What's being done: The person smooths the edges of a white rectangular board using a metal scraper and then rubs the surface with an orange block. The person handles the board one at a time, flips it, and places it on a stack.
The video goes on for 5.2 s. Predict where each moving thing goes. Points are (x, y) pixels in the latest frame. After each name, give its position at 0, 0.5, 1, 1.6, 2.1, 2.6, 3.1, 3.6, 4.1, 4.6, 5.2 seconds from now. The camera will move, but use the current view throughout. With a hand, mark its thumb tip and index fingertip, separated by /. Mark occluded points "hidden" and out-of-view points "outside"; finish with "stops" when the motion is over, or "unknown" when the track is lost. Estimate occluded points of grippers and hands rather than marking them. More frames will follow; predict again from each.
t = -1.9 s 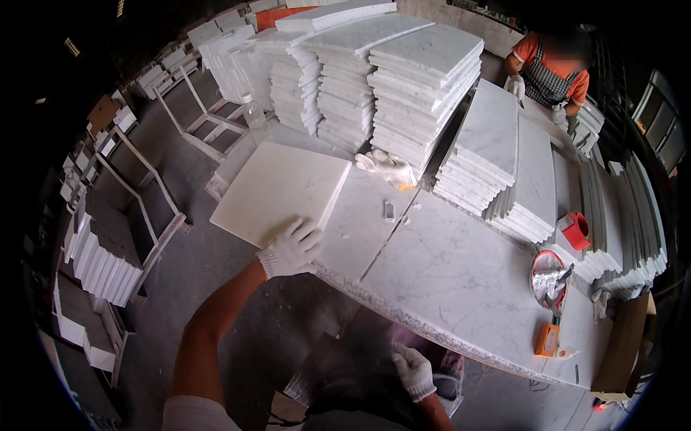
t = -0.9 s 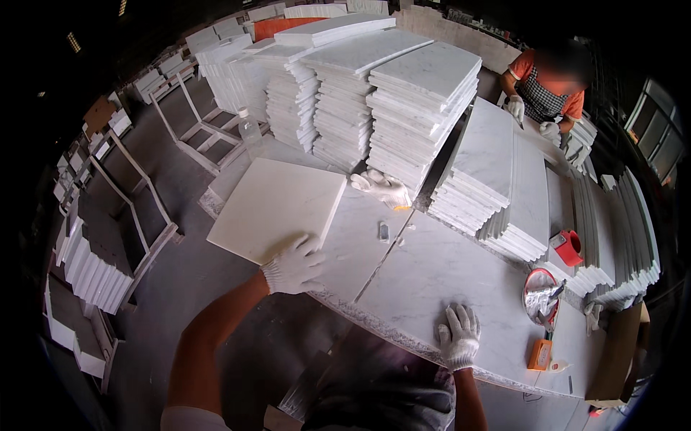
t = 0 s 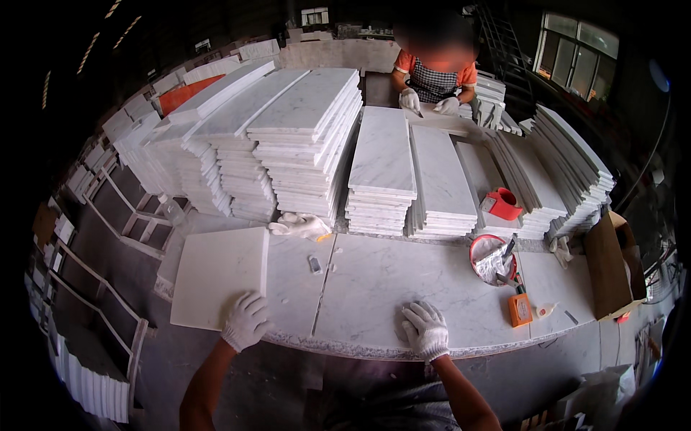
right hand: (407, 323)/(408, 310) (409, 322)/(408, 311) (408, 322)/(408, 310) (409, 322)/(409, 311) (409, 322)/(409, 311) (408, 322)/(409, 311) (408, 321)/(409, 311) (410, 323)/(410, 312) (411, 346)/(400, 326) stops

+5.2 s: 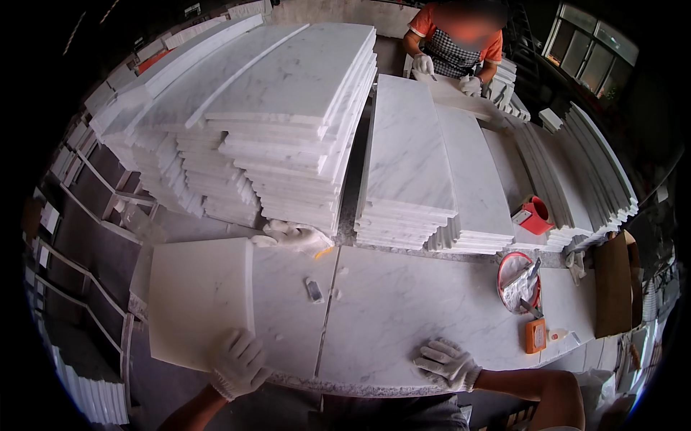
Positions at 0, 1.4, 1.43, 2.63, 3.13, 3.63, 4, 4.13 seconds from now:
left hand: (268, 370)/(260, 358) (269, 370)/(260, 357) (269, 370)/(260, 357) (266, 370)/(266, 360) (263, 376)/(266, 363) (271, 370)/(268, 356) (277, 365)/(277, 350) (257, 362)/(256, 348)
right hand: (428, 376)/(419, 362) (429, 377)/(419, 364) (428, 377)/(419, 364) (424, 375)/(415, 361) (427, 372)/(416, 357) (423, 379)/(412, 365) (419, 370)/(419, 357) (395, 364)/(397, 349)

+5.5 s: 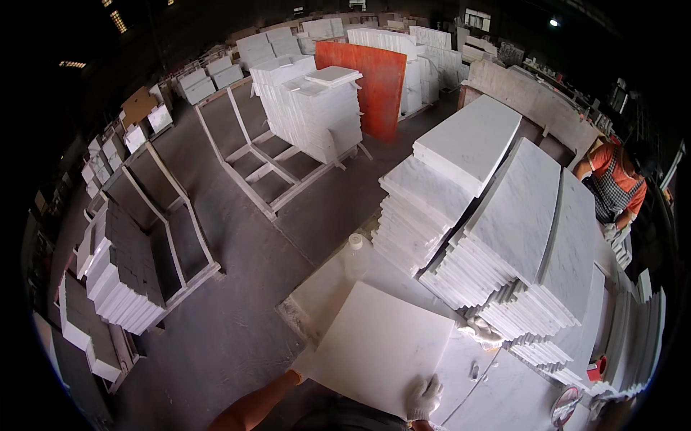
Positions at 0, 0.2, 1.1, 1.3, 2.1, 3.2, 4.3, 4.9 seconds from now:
white square marble tiles: (380, 348) (387, 351) (374, 375) (372, 374) (375, 377) (377, 371) (219, 376) (155, 355)
left hand: (331, 351)/(331, 346) (336, 355)/(328, 354) (323, 381)/(324, 379) (324, 381)/(325, 379) (329, 385)/(330, 380) (329, 366)/(335, 364) (202, 394)/(210, 393) (147, 379)/(158, 384)
right hand: (422, 381)/(436, 374) (429, 381)/(440, 374) (424, 396)/(432, 391) (422, 396)/(432, 391) (417, 370)/(421, 365) (422, 361)/(422, 361) (229, 341)/(242, 338) (158, 322)/(166, 321)

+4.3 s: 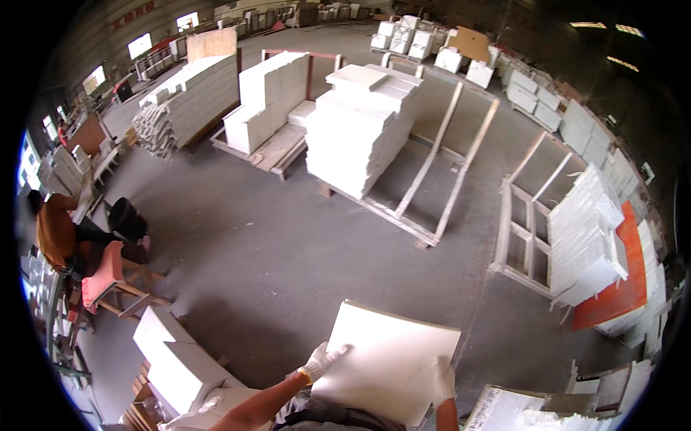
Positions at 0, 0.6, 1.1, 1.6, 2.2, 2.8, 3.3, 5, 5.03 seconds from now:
white square marble tiles: (385, 361) (340, 255) (282, 192) (257, 146) (261, 116) (275, 99) (295, 91) (308, 107) (308, 108)
left hand: (348, 350)/(342, 345) (298, 252)/(294, 261) (248, 189)/(252, 198) (231, 148)/(235, 156) (240, 114)/(240, 123) (259, 89)/(261, 99) (280, 85)/(279, 93) (297, 101)/(294, 108) (297, 102)/(294, 109)
right hand: (436, 359)/(434, 359) (380, 240)/(382, 245) (318, 177)/(321, 183) (284, 132)/(286, 138) (285, 106)/(287, 113) (298, 97)/(301, 104) (316, 86)/(316, 95) (326, 105)/(326, 114) (325, 105)/(325, 113)

